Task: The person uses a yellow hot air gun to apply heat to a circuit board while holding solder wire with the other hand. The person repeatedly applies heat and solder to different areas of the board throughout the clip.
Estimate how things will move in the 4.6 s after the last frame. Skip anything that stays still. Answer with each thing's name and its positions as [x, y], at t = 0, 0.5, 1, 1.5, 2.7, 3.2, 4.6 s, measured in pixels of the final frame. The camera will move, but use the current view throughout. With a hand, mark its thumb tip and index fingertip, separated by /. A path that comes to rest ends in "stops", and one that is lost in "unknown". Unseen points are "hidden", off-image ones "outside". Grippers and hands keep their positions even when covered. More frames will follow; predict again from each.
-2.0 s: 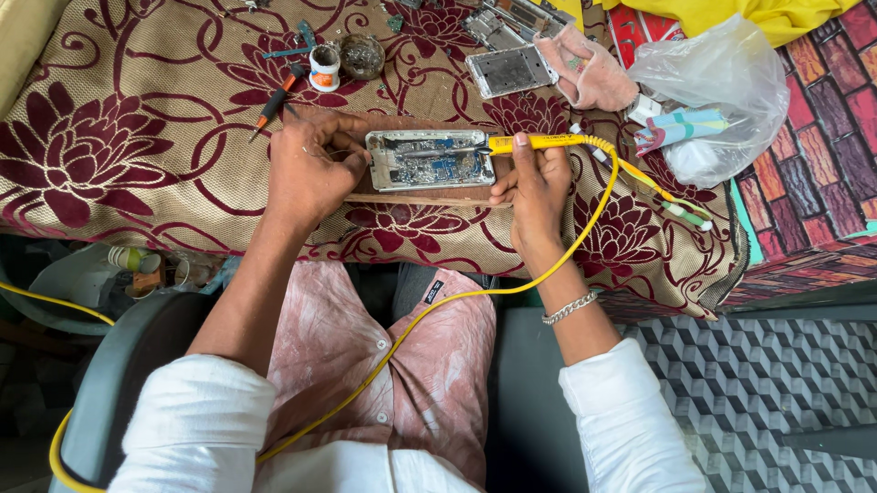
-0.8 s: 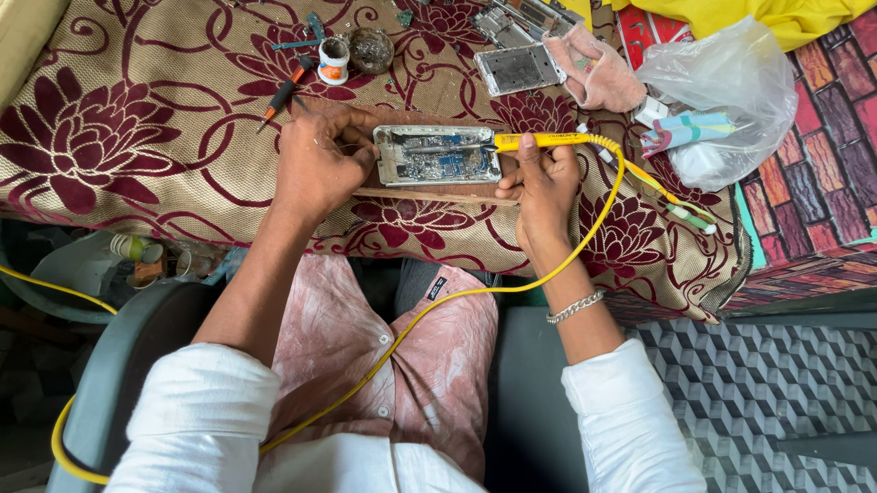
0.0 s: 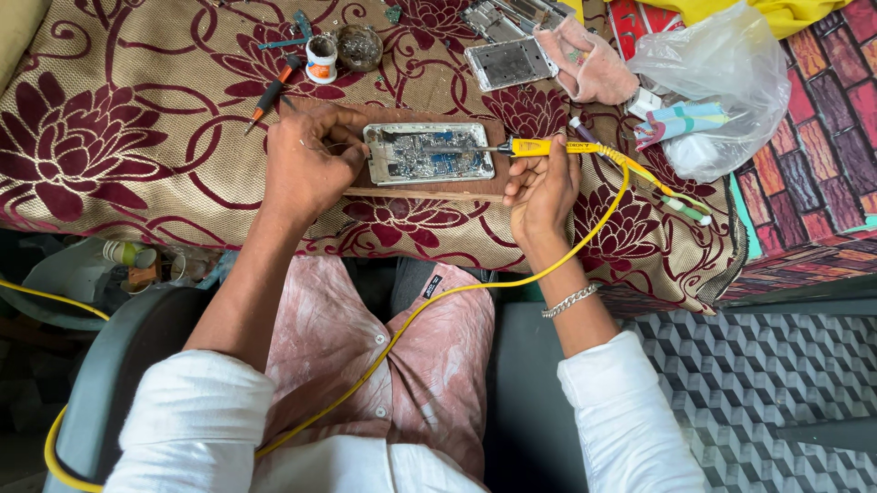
yellow soldering iron: [539, 147] [537, 151] [536, 150] [534, 150] [523, 141] [514, 140] [523, 139]
right hand: [564, 137]/[545, 145] [561, 139]/[546, 148] [557, 139]/[546, 147] [556, 138]/[544, 144] [546, 131]/[524, 145] [535, 130]/[517, 139] [547, 131]/[521, 143]

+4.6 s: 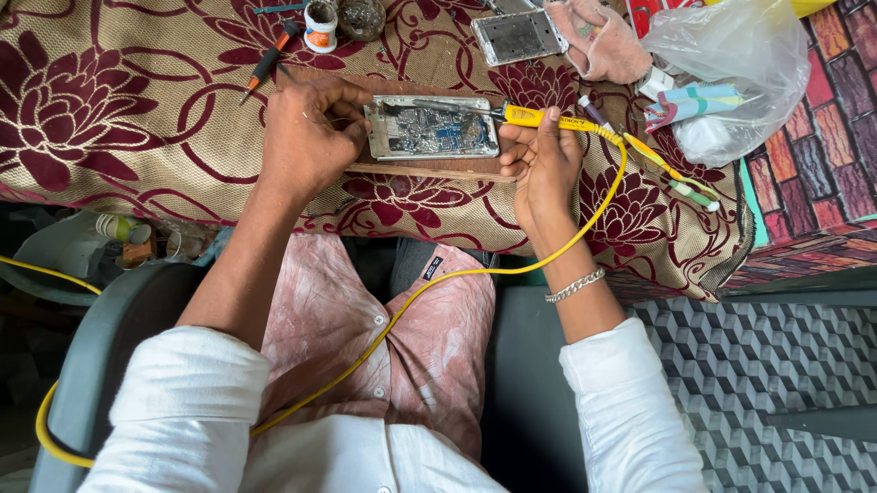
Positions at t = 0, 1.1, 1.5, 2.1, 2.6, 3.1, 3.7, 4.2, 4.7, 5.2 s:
right hand: [557, 109]/[529, 121] [551, 110]/[524, 126] [573, 114]/[547, 127] [568, 118]/[554, 120] [566, 116]/[551, 124] stops

